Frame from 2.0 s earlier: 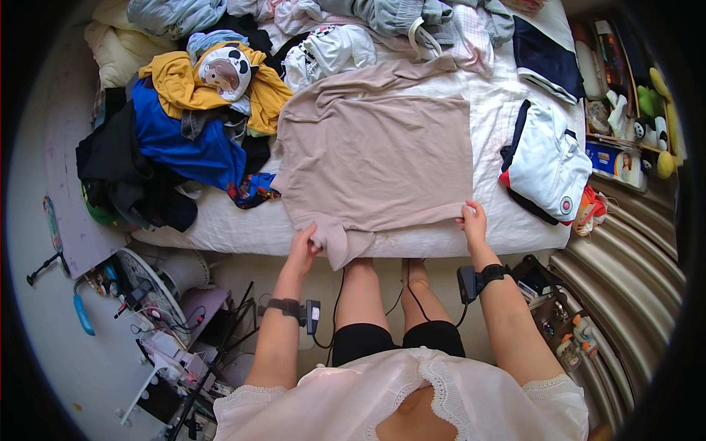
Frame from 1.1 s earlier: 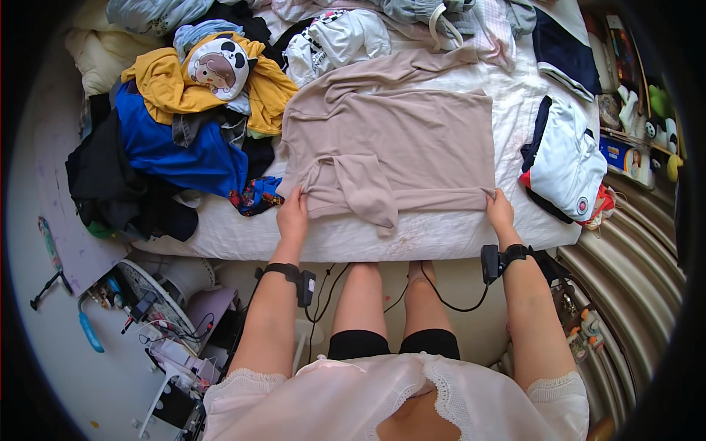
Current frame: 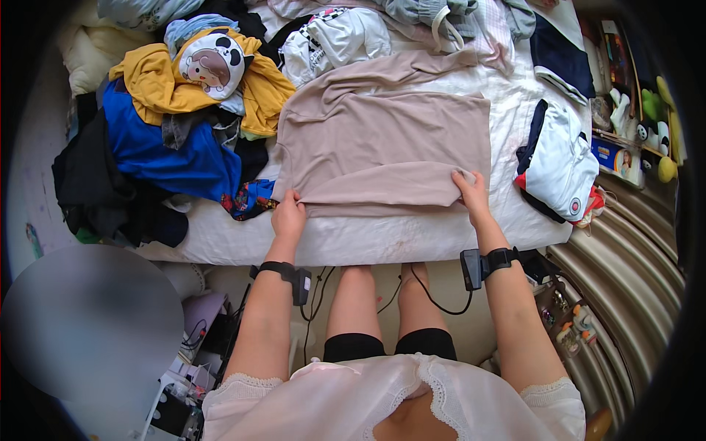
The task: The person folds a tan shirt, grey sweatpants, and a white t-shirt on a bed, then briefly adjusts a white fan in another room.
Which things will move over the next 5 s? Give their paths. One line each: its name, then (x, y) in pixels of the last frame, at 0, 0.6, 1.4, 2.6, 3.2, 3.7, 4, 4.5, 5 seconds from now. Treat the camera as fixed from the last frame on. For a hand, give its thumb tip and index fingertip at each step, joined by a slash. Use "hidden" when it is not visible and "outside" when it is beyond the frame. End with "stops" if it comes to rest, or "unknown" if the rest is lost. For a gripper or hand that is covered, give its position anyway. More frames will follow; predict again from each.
tan long-sleeved shirt: (383, 141) (385, 143) (390, 143) (378, 134) (374, 158) (365, 163) (371, 159) (378, 162) (384, 164)
left hand: (300, 201)/(295, 195) (300, 203)/(297, 198) (315, 204)/(309, 198) (304, 95)/(304, 87) (316, 169)/(313, 152) (306, 170)/(306, 161) (317, 168)/(320, 151) (305, 159)/(307, 153) (304, 156)/(306, 152)
right hand: (457, 173)/(463, 172) (466, 192)/(478, 183) (475, 195)/(480, 190) (461, 104)/(461, 95) (438, 128)/(439, 115) (417, 96)/(419, 98) (410, 83)/(409, 88) (476, 128)/(472, 120) (494, 175)/(487, 164)

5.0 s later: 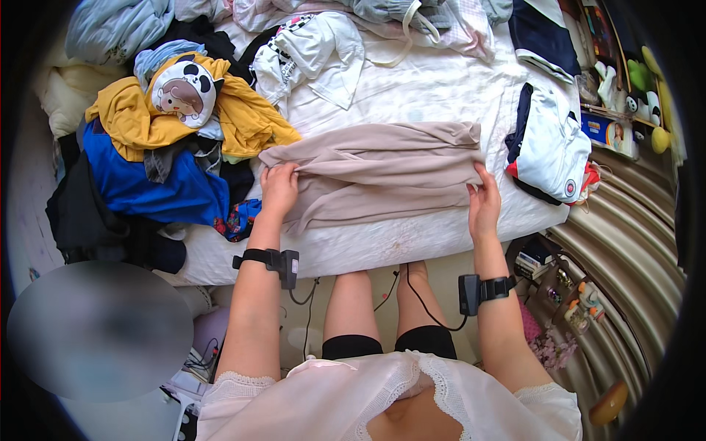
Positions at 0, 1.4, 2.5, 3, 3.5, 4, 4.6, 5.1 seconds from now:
tan long-sleeved shirt: (377, 172) (385, 168) (356, 179) (365, 179) (421, 203) (418, 175) (481, 80) (481, 80)
grey sweatpants: (408, 13) (408, 13) (408, 13) (408, 13) (408, 13) (408, 13) (408, 13) outside
left hand: (296, 170)/(297, 166) (473, 143)/(477, 114) (289, 159)/(294, 145) (317, 165)/(305, 152) (346, 174)/(366, 181) (410, 173)/(392, 159) (468, 64)/(449, 49) (437, 19)/outside
right hand: (491, 174)/(483, 163) (473, 187)/(478, 174) (325, 237)/(322, 209) (345, 218)/(332, 204) (482, 196)/(471, 180) (463, 172)/(467, 158) (542, 107)/(551, 98) (493, 146)/(497, 117)

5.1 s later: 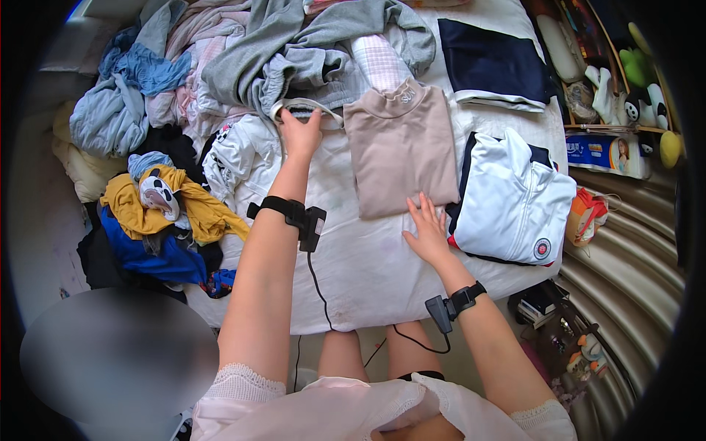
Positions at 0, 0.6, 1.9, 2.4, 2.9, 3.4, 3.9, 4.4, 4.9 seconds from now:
grey sweatpants: (292, 61) (209, 122) hidden hidden hidden hidden hidden hidden hidden
left hand: (322, 110)/(281, 102) (138, 200)/(124, 199) outside/(131, 438) unknown
right hand: (407, 231)/(411, 198) (406, 247)/(417, 217) unknown

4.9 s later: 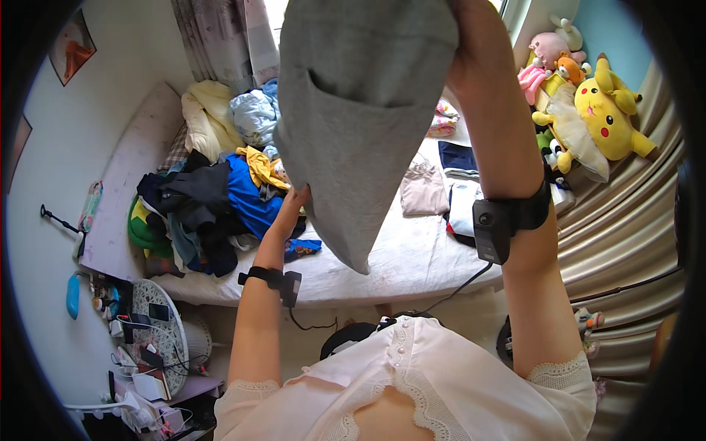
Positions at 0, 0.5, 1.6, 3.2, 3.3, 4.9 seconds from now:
grey sweatpants: (359, 121) (407, 174) (362, 235) (352, 224) stops
left hand: (310, 181)/(308, 173) (320, 161)/(308, 154) (297, 247)/(289, 246) (268, 232)/(255, 234) (271, 230)/(257, 231) (322, 227)/(319, 235)
right hand: outside (519, 127)/(510, 118) (410, 236)/(411, 233) (432, 222)/(441, 213) (437, 225)/(448, 215) (372, 227)/(376, 224)

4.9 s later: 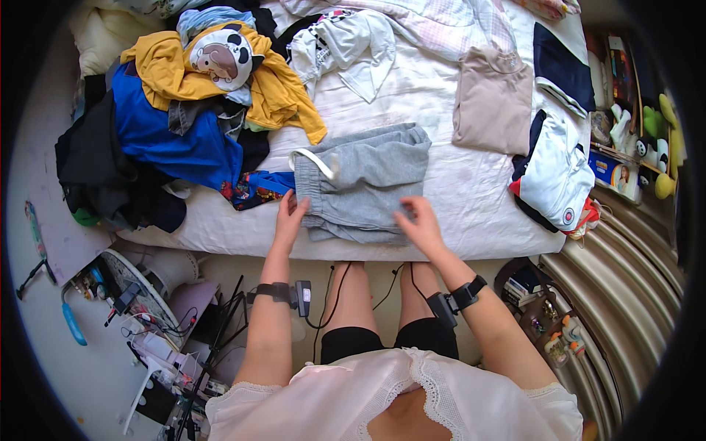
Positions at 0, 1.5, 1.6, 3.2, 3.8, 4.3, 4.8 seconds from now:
grey sweatpants: (362, 184) (525, 93) (520, 94) (492, 48) (481, 53) stops
white printed t-shirt: (344, 50) (344, 50) (344, 50) (344, 50) (344, 50) (312, 106) (327, 180)
left hand: (298, 193)/(297, 188) (503, 75)/(486, 59) (492, 100)/(478, 93) (484, 37)/(452, 13) (328, 146)/(324, 144) (289, 144)/(295, 142) (302, 266)/(313, 239)
right hand: (393, 216)/(402, 200) (543, 146)/(540, 148) (550, 144)/(549, 147) (545, 56)/(566, 50) (385, 89)/(382, 88) (294, 205)/(290, 208) (338, 147)/(324, 149)

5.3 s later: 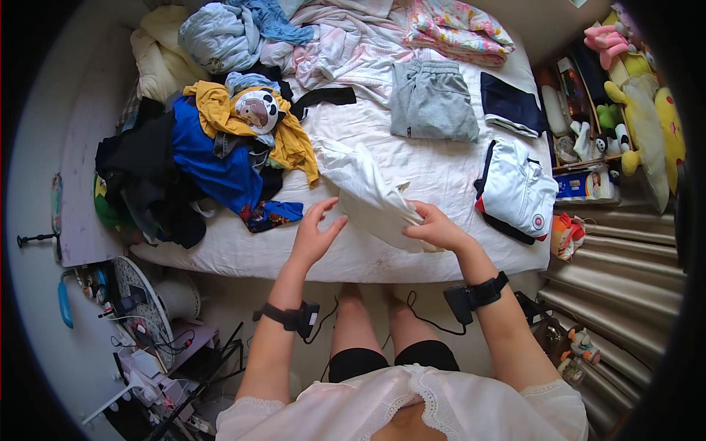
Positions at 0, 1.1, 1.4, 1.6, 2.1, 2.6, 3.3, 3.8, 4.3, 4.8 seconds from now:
white printed t-shirt: (373, 196) (442, 232) (431, 221) (396, 211) (329, 233) (337, 230) (369, 220) (369, 220) hidden hidden
left hand: (347, 223)/(339, 201) (494, 273)/(493, 268) (490, 290)/(458, 299) (453, 255)/(403, 267) (410, 299)/(374, 288) (363, 354)/(298, 357) (401, 220)/(399, 223) (518, 338)/(513, 335) outside outside
right hand: (407, 225)/(396, 201) (532, 344)/(510, 321) (534, 326)/(514, 295) (530, 237)/(524, 212) (442, 261)/(442, 213) (400, 243)/(400, 228) (520, 275)/(513, 275) outside outside outside

